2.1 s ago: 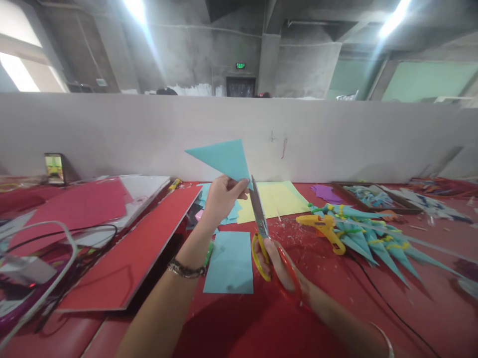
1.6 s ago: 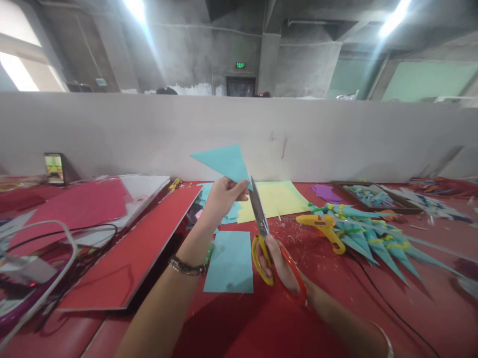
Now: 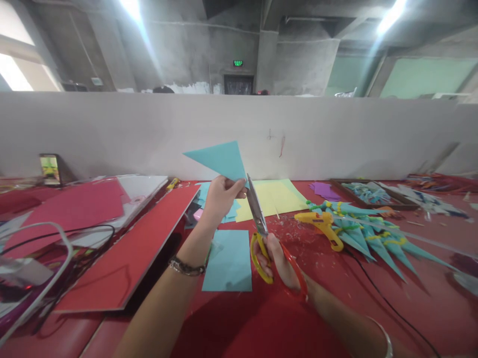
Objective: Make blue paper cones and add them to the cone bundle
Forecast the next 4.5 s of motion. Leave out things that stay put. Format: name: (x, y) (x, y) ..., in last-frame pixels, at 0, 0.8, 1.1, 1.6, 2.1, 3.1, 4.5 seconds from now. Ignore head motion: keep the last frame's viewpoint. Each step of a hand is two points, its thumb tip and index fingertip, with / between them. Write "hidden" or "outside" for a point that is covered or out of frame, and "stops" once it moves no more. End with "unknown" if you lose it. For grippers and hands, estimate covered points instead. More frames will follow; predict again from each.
folded blue paper: (223, 160) (223, 161) (221, 160) (229, 166) (230, 168) (234, 172) (236, 176)
left hand: (246, 179)/(243, 188) (242, 177)/(241, 188) (241, 177)/(242, 192) (248, 182)/(249, 200) (248, 184)/(248, 200) (254, 189)/(251, 204) (256, 194)/(255, 203)

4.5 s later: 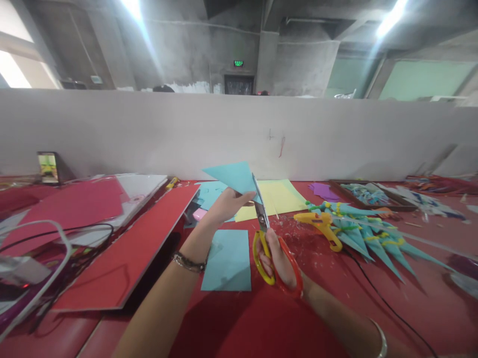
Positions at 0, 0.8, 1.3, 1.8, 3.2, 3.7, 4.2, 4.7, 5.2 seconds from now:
folded blue paper: (236, 176) (205, 182) (220, 169) (220, 191) (267, 215) (268, 215) (265, 216) (262, 220) (260, 226)
scissors with red and yellow handles: (264, 227) (261, 226) (269, 216) (275, 216) (265, 240) stops
left hand: (255, 193)/(255, 203) (223, 190)/(220, 192) (226, 184)/(225, 185) (238, 202)/(233, 209) (253, 226)/(248, 238) (244, 224)/(240, 232) (233, 226)/(233, 230) (256, 242)/(254, 215) (254, 244)/(253, 221)
right hand: (268, 229)/(259, 252) (266, 231)/(258, 254) (266, 223)/(264, 237) (264, 224)/(267, 229) (282, 211)/(271, 220) (273, 218)/(272, 226) (271, 220)/(270, 228) (266, 225)/(266, 232) (261, 231)/(261, 231)

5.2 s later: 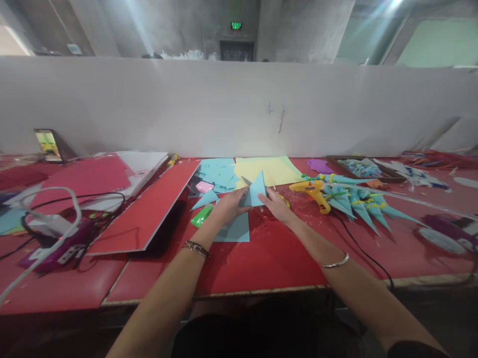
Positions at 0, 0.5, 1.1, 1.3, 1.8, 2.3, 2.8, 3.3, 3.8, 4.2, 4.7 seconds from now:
folded blue paper: (256, 193) (262, 188) (248, 188) (246, 189) (242, 192) (242, 199) (251, 206) (264, 259) (262, 265) (258, 253) (256, 251)
left hand: (251, 208)/(250, 189) (250, 202)/(252, 197) (241, 189)/(239, 199) (236, 184)/(236, 194) (234, 186)/(233, 193) (235, 192)/(241, 189) (251, 218)/(258, 209) (255, 274)/(260, 268) (240, 277)/(257, 268) (246, 270)/(252, 266) (242, 258)/(238, 268)
right hand: (257, 196)/(257, 197) (253, 201)/(255, 203) (256, 198)/(259, 209) (255, 201)/(254, 193) (257, 207)/(250, 192) (259, 201)/(249, 201) (261, 198)/(252, 199) (280, 255)/(267, 260) (283, 271)/(268, 262) (280, 260)/(272, 264) (273, 248)/(275, 259)

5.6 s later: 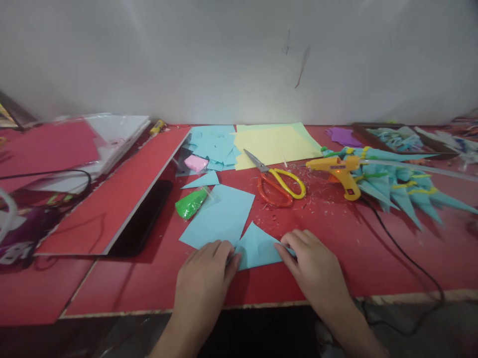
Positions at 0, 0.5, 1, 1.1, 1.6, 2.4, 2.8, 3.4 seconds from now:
left hand: (234, 254)/(228, 264) (225, 266)/(230, 263) (231, 277)/(237, 276) (231, 273)/(231, 280) (232, 262)/(220, 277) (228, 256)/(214, 272) (229, 270)/(258, 261) (209, 291)/(243, 270)
right hand: (277, 241)/(286, 255) (280, 254)/(280, 256) (290, 269)/(284, 277) (290, 264)/(289, 277) (282, 251)/(289, 264) (283, 245)/(292, 263) (283, 242)/(291, 261) (280, 244)/(289, 259)

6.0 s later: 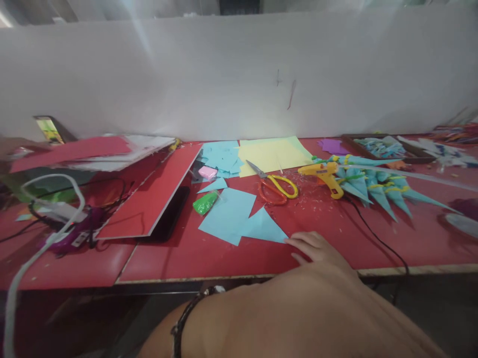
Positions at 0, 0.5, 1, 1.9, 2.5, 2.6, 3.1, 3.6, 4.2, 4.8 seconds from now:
folded blue paper: (263, 227) (261, 224) (258, 218) (251, 206) (248, 199) (247, 198) (248, 202) (247, 196) (245, 198) (249, 189)
right hand: (297, 251)/(284, 243) (290, 239)/(282, 244) (304, 208)/(296, 209) (262, 188)/(260, 194) (259, 186)/(260, 193) (257, 188)/(259, 194) (254, 190)/(254, 193) (259, 182)/(261, 190) (257, 186)/(258, 192) (268, 176)/(269, 183)

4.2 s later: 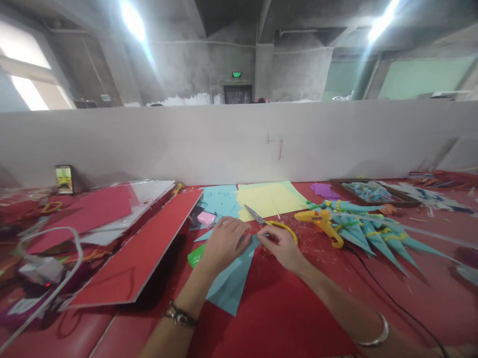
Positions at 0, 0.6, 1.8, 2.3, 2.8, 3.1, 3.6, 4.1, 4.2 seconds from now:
folded blue paper: (247, 249) (250, 239) (250, 250) (246, 249) (251, 230) (249, 229) (247, 240) (259, 234) (257, 232)
left hand: (249, 234)/(249, 231) (224, 227)/(224, 232) (252, 240)/(245, 247) (244, 237)/(241, 241) (224, 216)/(227, 224) (254, 243)/(257, 230) (257, 241)/(257, 240) (255, 240)/(256, 242) (249, 233)/(246, 242)
right hand: (259, 236)/(260, 242) (268, 225)/(270, 232) (264, 238)/(260, 244) (260, 237)/(255, 236) (266, 226)/(266, 237) (262, 231)/(261, 240) (252, 259)/(252, 230) (269, 227)/(265, 231) (270, 229)/(267, 213)

